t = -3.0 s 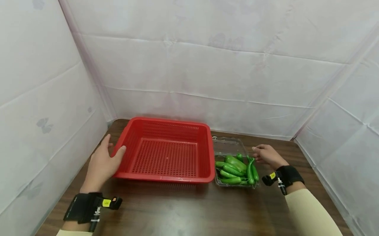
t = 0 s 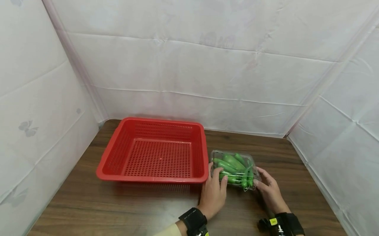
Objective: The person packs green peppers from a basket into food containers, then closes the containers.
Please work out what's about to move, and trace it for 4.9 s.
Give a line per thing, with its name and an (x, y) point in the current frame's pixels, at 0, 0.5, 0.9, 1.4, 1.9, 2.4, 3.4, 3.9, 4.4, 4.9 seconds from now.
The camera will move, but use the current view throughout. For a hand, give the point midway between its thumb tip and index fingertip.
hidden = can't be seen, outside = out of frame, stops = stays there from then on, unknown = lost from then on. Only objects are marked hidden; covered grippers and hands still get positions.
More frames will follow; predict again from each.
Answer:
left hand: (220, 172) (216, 170) (215, 169) (213, 170) (212, 172) (211, 173) (212, 180) (212, 177) (213, 176) (211, 174)

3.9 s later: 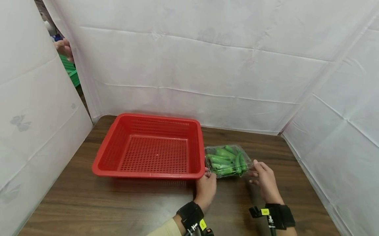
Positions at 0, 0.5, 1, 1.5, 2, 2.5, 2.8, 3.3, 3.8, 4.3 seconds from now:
left hand: (208, 174) (209, 172) (207, 170) (206, 170) (211, 169) (223, 175) (231, 174) (230, 173) (228, 174) unknown
right hand: (249, 166) (246, 175) (242, 176) (241, 175) (240, 176) (246, 174) (246, 175) stops

